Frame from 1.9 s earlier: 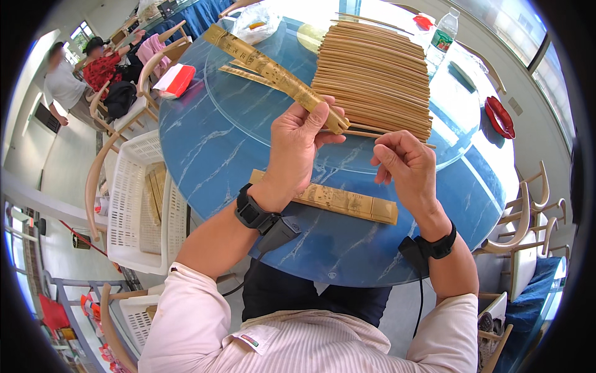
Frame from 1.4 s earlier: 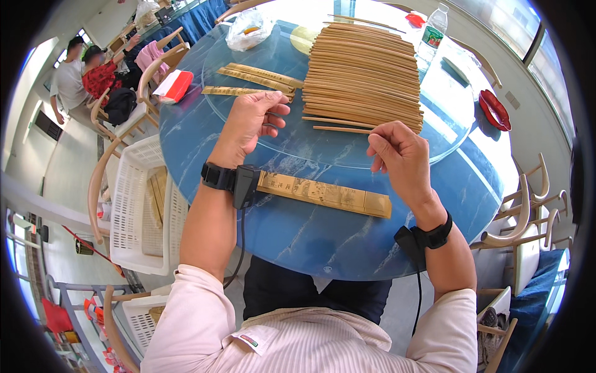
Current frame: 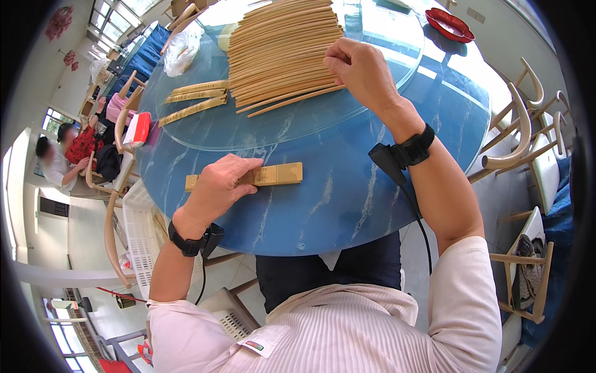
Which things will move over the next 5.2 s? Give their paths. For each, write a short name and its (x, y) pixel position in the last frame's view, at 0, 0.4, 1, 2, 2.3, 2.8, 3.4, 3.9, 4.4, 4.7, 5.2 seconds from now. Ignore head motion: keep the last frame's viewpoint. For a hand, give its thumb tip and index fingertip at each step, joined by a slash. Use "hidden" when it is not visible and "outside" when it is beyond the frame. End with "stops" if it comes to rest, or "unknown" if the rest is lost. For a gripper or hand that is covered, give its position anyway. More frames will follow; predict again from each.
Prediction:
pair of wooden chopsticks: (298, 98) (296, 99) (297, 116) (289, 108) (295, 83) (297, 81) (304, 104) (297, 96) (291, 73) (282, 88) (280, 99)
gold paper chopstick sleeve: (257, 176) (257, 176) (257, 176) (257, 176) (257, 176) (257, 176) (266, 169) (248, 137) (210, 114) (167, 128) (153, 142)
left hand: (252, 193)/(259, 159) (240, 130)/(235, 108) (247, 128)/(245, 124) (251, 120)/(252, 115) (248, 121)/(241, 107) (280, 187)/(284, 158) (274, 184)/(276, 159) (275, 145)/(264, 124) (250, 119)/(263, 115) (214, 120)/(225, 109) (205, 123)/(213, 107)
right hand: (326, 59)/(329, 59) (318, 97)/(313, 90) (316, 114)/(318, 109) (299, 107)/(301, 101) (299, 87)/(308, 87) (302, 81)/(317, 85) (294, 130)/(308, 126) (290, 125)/(298, 116) (287, 100)/(294, 91) (300, 101)/(304, 95) (300, 109)/(301, 95)

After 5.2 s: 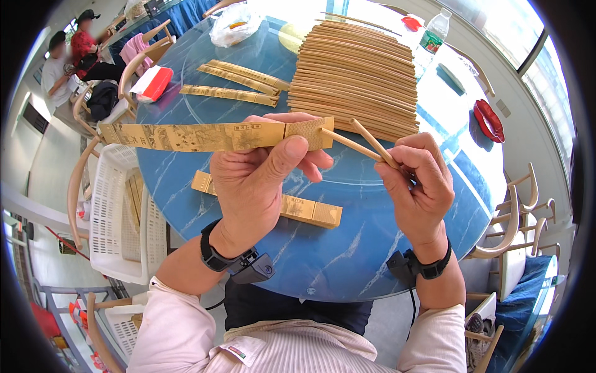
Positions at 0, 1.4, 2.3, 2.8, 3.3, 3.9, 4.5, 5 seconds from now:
pair of wooden chopsticks: (380, 156) (350, 165) (313, 143) (336, 170) (320, 156) hidden hidden hidden
gold paper chopstick sleeve: (219, 136) (256, 96) (219, 84) (256, 97) (245, 102) (285, 118) (231, 86) (247, 96)
left hand: (292, 140)/(302, 123) (288, 127)/(299, 122) (240, 89)/(251, 82) (294, 117)/(302, 113) (249, 97)/(264, 91) (295, 123)/(310, 122) (263, 89)/(276, 92) (265, 99)/(273, 98)
right hand: (375, 165)/(388, 156) (363, 169)/(355, 185) (349, 174)/(349, 184) (342, 178)/(335, 179) (358, 183)/(338, 156) (341, 175)/(349, 171) (363, 153)/(366, 160) (370, 146)/(370, 154)

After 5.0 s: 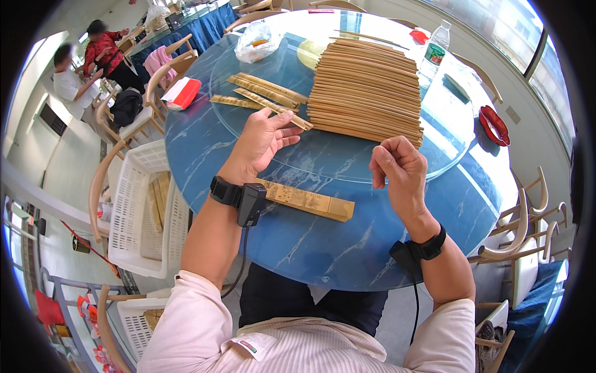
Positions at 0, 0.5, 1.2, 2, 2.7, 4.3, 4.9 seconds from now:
gold paper chopstick sleeve: (272, 106) (275, 105) (266, 88) (268, 91) hidden hidden hidden
pair of wooden chopsticks: hidden hidden (358, 153) (354, 154) (356, 167) (388, 148) (391, 144)
gold paper chopstick sleeve: (287, 195) (287, 195) (287, 195) (287, 195) (287, 195) (315, 149) (316, 117)
left hand: (287, 110)/(294, 110) (268, 112)/(263, 91) (254, 88)/(262, 82) (271, 121)/(271, 114) (293, 157)/(300, 142) (337, 197)/(335, 174) (346, 147)/(348, 146)
right hand: (377, 148)/(378, 155) (372, 149)/(373, 157) (367, 148)/(372, 159) (363, 159)/(368, 154) (373, 170)/(369, 166) (362, 162)/(371, 157) (371, 156)/(382, 150)

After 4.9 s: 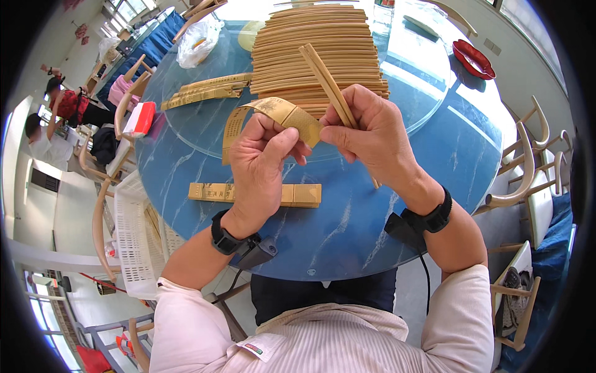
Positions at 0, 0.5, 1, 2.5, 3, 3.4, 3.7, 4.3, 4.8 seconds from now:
pair of wooden chopsticks: (343, 110) (340, 122) (332, 137) (314, 139) (297, 144) (286, 148) (278, 150) (291, 173) (291, 168)
gold paper chopstick sleeve: (256, 104) (260, 117) (201, 120) (234, 118) (234, 124) (225, 97) (190, 121) (202, 121) (213, 122)
gold paper chopstick sleeve: hidden hidden hidden (174, 125) (233, 139) (289, 142) stops
left hand: (289, 129)/(293, 127) (288, 139)/(296, 132) (232, 141)/(231, 114) (287, 147)/(283, 132) (313, 145)/(322, 152) (281, 129)/(288, 119) (191, 107)/(206, 109) unknown
right hand: (323, 131)/(334, 120) (325, 142)/(332, 122) (333, 143)/(338, 133) (318, 143)/(319, 146) (321, 141)/(326, 113) (326, 139)/(333, 102) (307, 168)/(308, 164) (299, 181)/(299, 187) (297, 176)/(300, 177)

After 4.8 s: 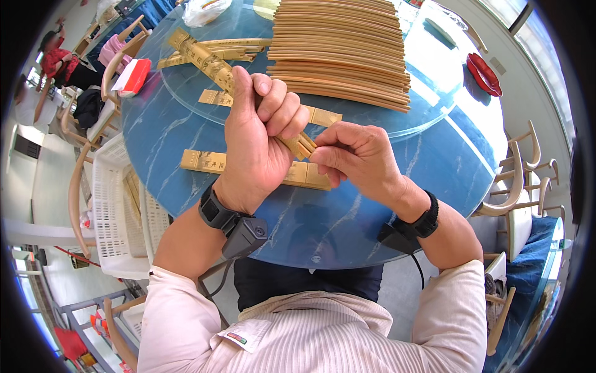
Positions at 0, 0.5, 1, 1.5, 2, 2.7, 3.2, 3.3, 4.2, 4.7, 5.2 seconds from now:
gold paper chopstick sleeve: (228, 79) (235, 55) (200, 68) (212, 65) (212, 65) (212, 65) (212, 65) (212, 65) (212, 65) hidden hidden
gold paper chopstick sleeve: (315, 116) (315, 116) (315, 116) (273, 105) (273, 119) (265, 70) (308, 91) (314, 108) (295, 78) (157, 62) (147, 62)
pair of wooden chopsticks: hidden hidden hidden (335, 96) (336, 102) (331, 122) (383, 75) (418, 72) (384, 81) (371, 104) (370, 105)
left hand: (230, 65)/(257, 91) (305, 82)/(317, 89) (231, 51)/(247, 63) (269, 115)/(263, 98) (266, 119)/(259, 113) (258, 75)/(259, 73) (285, 104)/(281, 105) (290, 116)/(287, 116) (311, 99)/(319, 99) (214, 83)/(219, 55) (210, 81)/(209, 53)
right hand: (313, 154)/(315, 155) (344, 111)/(341, 118) (355, 103)/(353, 110) (359, 110)/(362, 94) (359, 112)/(362, 104) (348, 125)/(350, 120) (375, 89)/(379, 90) (378, 86)/(378, 90) (353, 98)/(354, 103) (362, 116)/(376, 108) (364, 115)/(376, 109)

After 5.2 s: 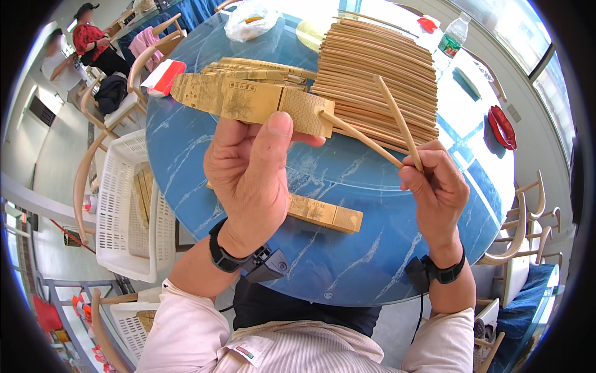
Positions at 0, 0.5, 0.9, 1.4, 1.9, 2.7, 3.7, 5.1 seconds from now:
gold paper chopstick sleeve: (240, 98) (266, 93) (269, 104) (295, 111) (248, 64) (277, 120) (258, 125) (307, 115)
pair of wooden chopsticks: (404, 160) (400, 166) (399, 162) (382, 163) (359, 166) (359, 192) (334, 170) hidden
left hand: (274, 119)/(277, 89) (293, 126)/(292, 111) (303, 127)/(298, 125) (327, 142)/(326, 136) (277, 105)/(292, 103) (292, 93)/(319, 92) (217, 78)/(235, 92) (345, 127)/(348, 122)
right hand: (398, 169)/(409, 165) (403, 161)/(402, 165) (397, 159)/(398, 162) (381, 172)/(387, 166) (379, 185)/(370, 200) (356, 197)/(357, 209) (360, 188)/(342, 175) (362, 168)/(358, 170)

